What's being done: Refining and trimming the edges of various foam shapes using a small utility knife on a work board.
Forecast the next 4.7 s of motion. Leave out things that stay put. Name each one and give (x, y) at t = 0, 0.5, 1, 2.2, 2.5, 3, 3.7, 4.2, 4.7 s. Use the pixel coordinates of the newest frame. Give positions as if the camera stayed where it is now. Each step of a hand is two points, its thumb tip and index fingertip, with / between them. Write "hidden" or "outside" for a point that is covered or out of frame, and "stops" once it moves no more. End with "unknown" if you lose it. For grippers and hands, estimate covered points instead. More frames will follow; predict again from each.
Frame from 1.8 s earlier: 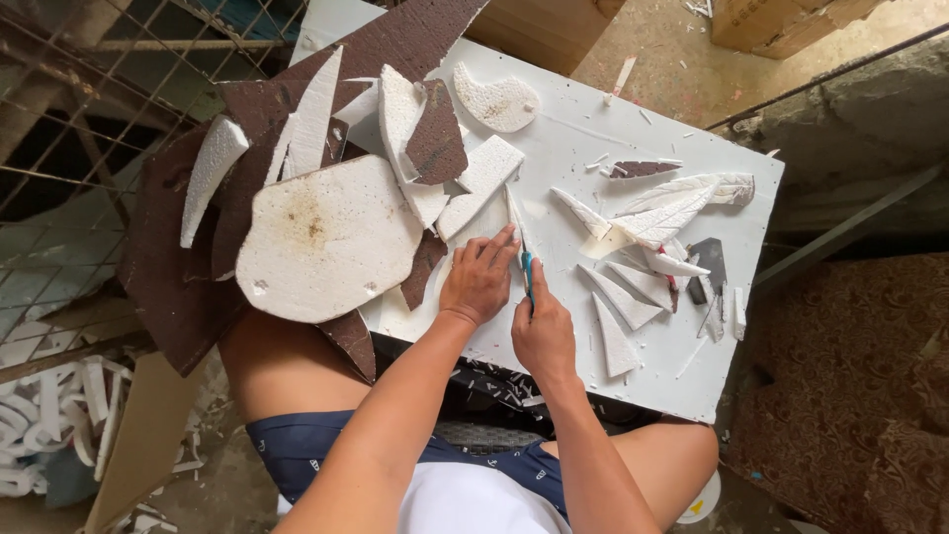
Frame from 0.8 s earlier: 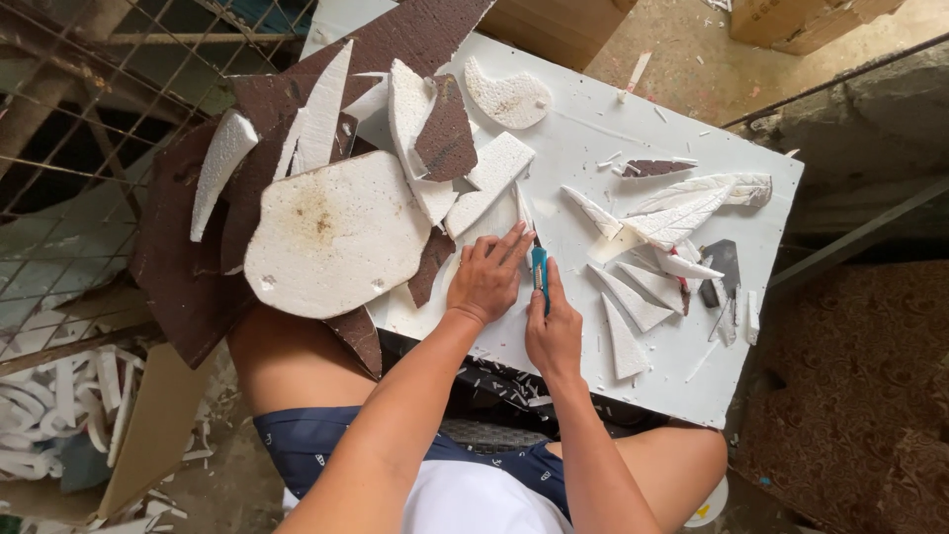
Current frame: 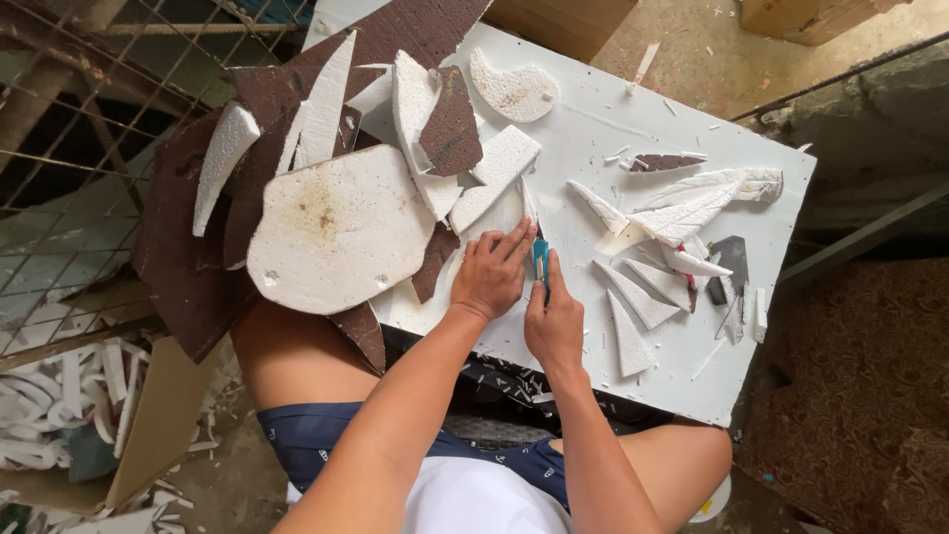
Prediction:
teal utility knife: (541, 260) (556, 257) (550, 278) (544, 272) (544, 283) stops
left hand: (516, 262)/(535, 228) (515, 263)/(534, 229) (517, 265)/(534, 243) (520, 262)/(537, 245) stops
right hand: (538, 287)/(549, 250) (552, 286)/(569, 250) (544, 308)/(560, 265) (541, 306)/(550, 261) (542, 319)/(552, 272) (547, 310)/(560, 273) stops

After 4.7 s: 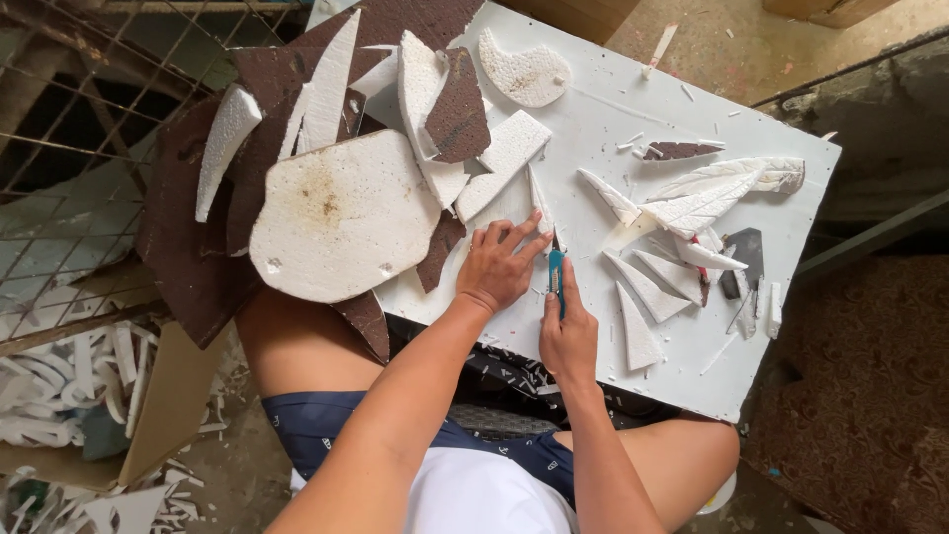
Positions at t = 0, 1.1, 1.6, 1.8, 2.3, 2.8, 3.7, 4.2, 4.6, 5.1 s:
teal utility knife: (556, 270) (603, 251) (564, 303) (560, 283) (554, 282) (556, 299) (557, 289) (558, 286) (560, 285) (553, 282)
left hand: (527, 254)/(548, 239) (530, 255)/(547, 232) (546, 258)/(553, 241) stops
right hand: (553, 297)/(563, 260) (584, 272)/(617, 234) (558, 336)/(580, 299) (554, 314)/(574, 276) (543, 307)/(566, 270) (548, 328)/(567, 290) (549, 316)/(564, 279) (552, 313)/(567, 278) (550, 314)/(573, 278) (542, 306)/(563, 268)

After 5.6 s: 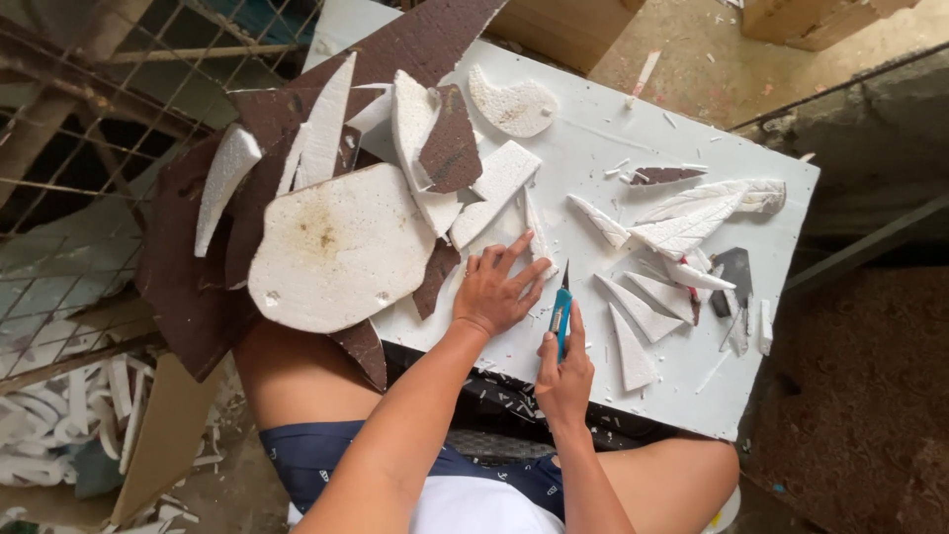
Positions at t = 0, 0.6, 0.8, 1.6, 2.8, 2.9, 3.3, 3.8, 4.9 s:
teal utility knife: (562, 309) (554, 311) (552, 309) (562, 258) (708, 359) (730, 357) (608, 256) (597, 273) (541, 300)
small tapered white foam piece: (537, 233) (537, 231) (537, 231) (540, 240) (640, 339) (648, 333) (551, 285) (537, 252) (542, 245)
left hand: (541, 282)/(545, 264) (540, 280)/(545, 264) (540, 281)/(545, 265) (530, 276)/(546, 256) (585, 293)/(572, 244) (591, 408)/(598, 348) (531, 314)/(534, 284) (531, 283)/(523, 259) (526, 280)/(533, 264)
right hand: (551, 339)/(572, 302) (548, 338)/(562, 304) (546, 336)/(561, 302) (534, 279)/(562, 262) (669, 354)/(698, 359) (686, 351)/(719, 358) (580, 274)/(600, 266) (579, 287)/(590, 281) (533, 329)/(549, 292)

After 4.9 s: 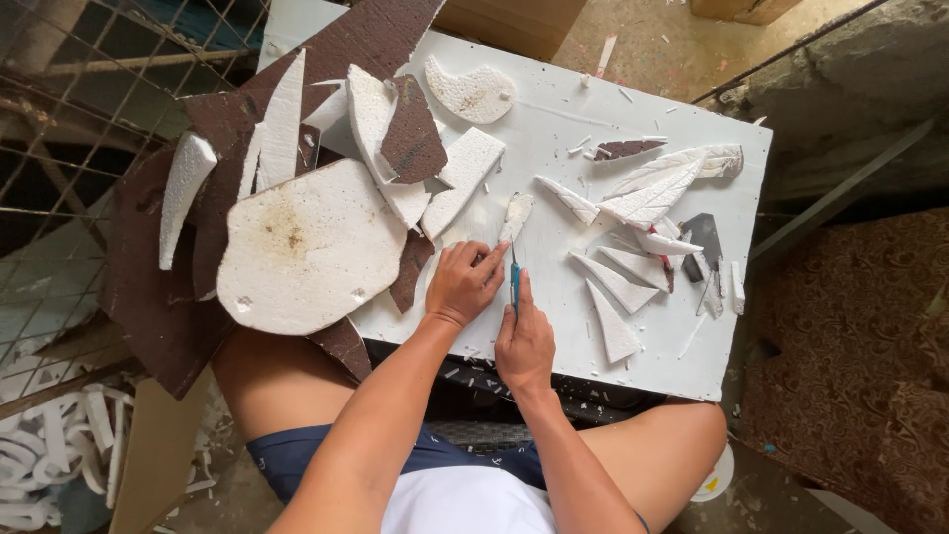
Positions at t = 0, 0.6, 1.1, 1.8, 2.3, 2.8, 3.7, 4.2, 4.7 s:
teal utility knife: (516, 280) (512, 277) (512, 275) (518, 280) (517, 276) (514, 272) (527, 260) (521, 258) (520, 255)
right hand: (511, 310)/(523, 271) (510, 308)/(521, 269) (510, 308)/(520, 266) (513, 305)/(526, 268) (512, 305)/(525, 266) (510, 301)/(525, 264) (523, 287)/(533, 252) (519, 283)/(527, 246) (519, 284)/(527, 247)

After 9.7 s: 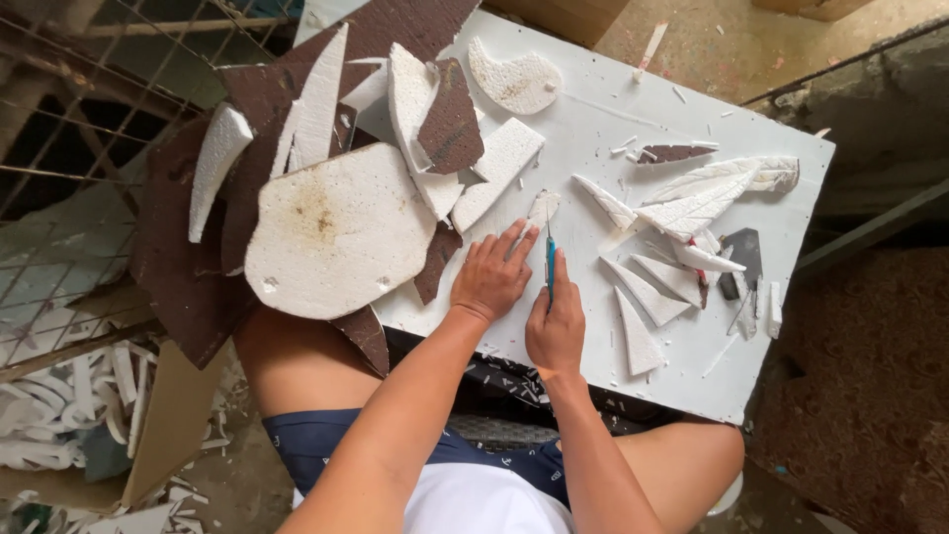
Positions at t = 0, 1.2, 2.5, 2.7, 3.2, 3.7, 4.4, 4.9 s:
teal utility knife: (550, 258) (552, 270) (572, 251) (569, 250) (565, 241) stops
right hand: (549, 293)/(557, 252) (549, 299)/(564, 260) (571, 280)/(582, 246) (563, 277)/(579, 240) (562, 267)/(574, 233) stops

